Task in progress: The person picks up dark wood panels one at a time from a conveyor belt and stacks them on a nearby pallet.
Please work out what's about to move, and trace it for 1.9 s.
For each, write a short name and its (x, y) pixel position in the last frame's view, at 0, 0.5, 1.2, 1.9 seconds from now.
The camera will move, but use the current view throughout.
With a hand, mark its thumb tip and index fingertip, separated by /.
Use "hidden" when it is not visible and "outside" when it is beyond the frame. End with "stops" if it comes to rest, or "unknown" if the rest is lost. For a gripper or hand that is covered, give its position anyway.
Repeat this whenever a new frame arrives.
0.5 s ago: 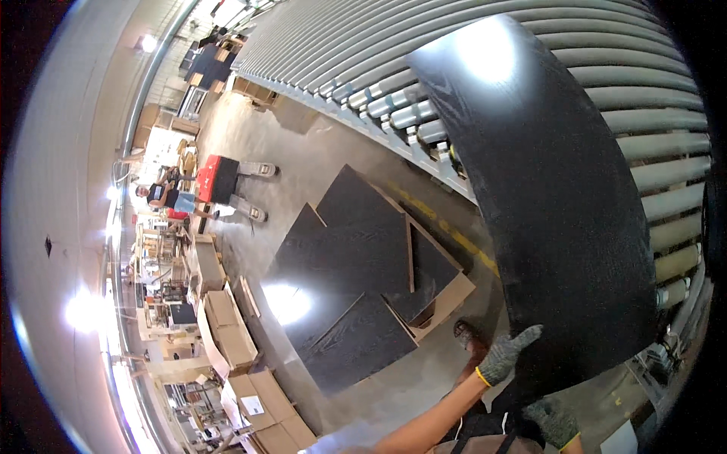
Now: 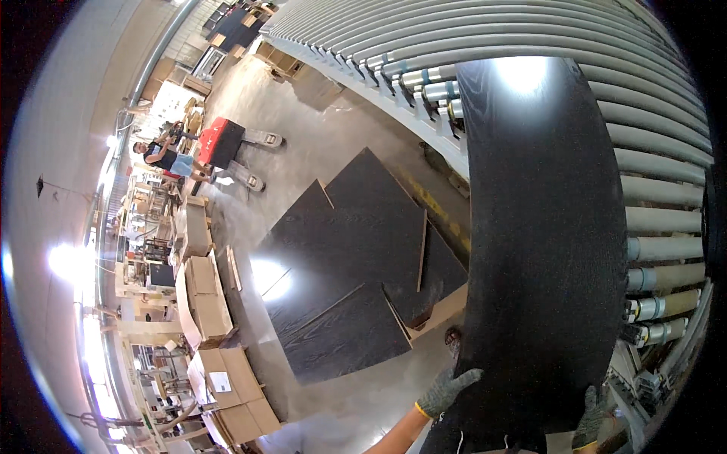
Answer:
long black wood panel: (545, 244) (438, 254) (367, 291) (348, 291)
left hand: (478, 371)/(479, 359) (403, 392)/(403, 384) (380, 361)/(387, 363) (398, 369)/(396, 364)
right hand: (590, 390)/(596, 380) (529, 394)/(542, 381) (429, 309)/(445, 308) (473, 351)/(482, 343)

